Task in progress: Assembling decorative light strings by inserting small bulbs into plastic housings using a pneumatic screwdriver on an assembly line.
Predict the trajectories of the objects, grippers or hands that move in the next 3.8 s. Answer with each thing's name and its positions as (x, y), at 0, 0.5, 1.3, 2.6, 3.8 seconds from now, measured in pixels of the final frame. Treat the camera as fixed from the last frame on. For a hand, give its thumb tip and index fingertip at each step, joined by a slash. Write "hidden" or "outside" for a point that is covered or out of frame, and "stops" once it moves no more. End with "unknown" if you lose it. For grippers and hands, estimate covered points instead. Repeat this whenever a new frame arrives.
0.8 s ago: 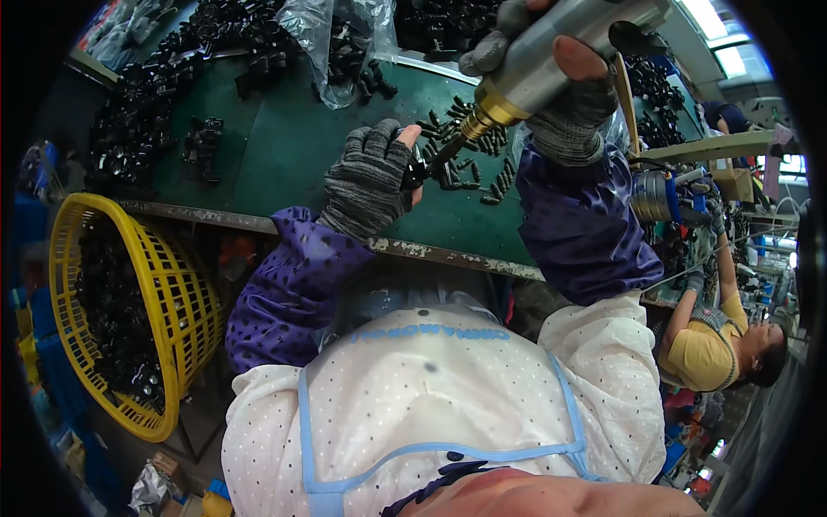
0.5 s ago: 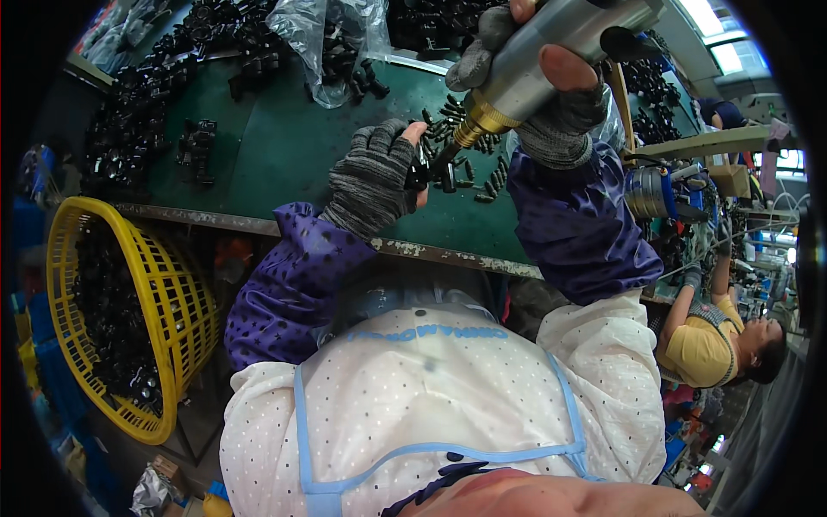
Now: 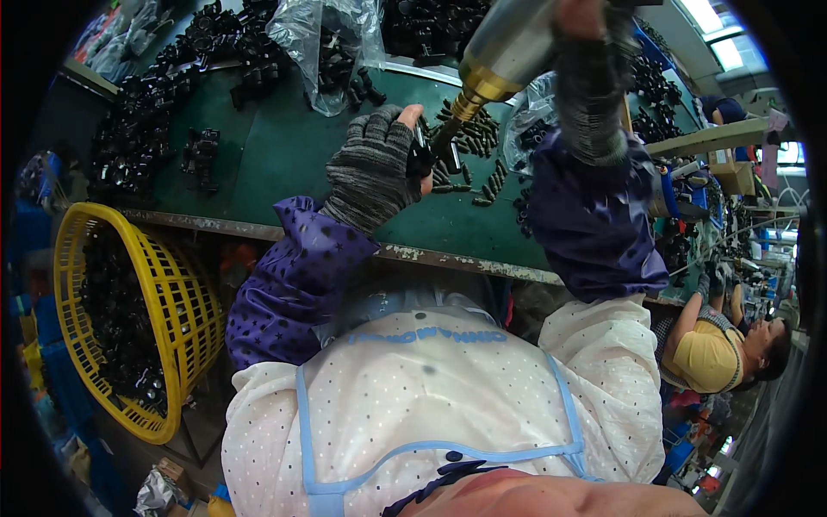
silver pneumatic screwdriver with brass nose: (510, 41) (557, 26) (556, 24) (590, 8) (567, 14)
black plastic housing: (424, 154) (444, 130) (444, 132) (463, 121) (447, 133)
left hand: (420, 171)/(416, 107) (436, 143)/(437, 80) (437, 152)/(438, 86) (457, 133)/(455, 62) (444, 149)/(443, 81)
right hand: (599, 8)/outside (679, 45)/outside (601, 6)/outside (661, 10)/outside outside

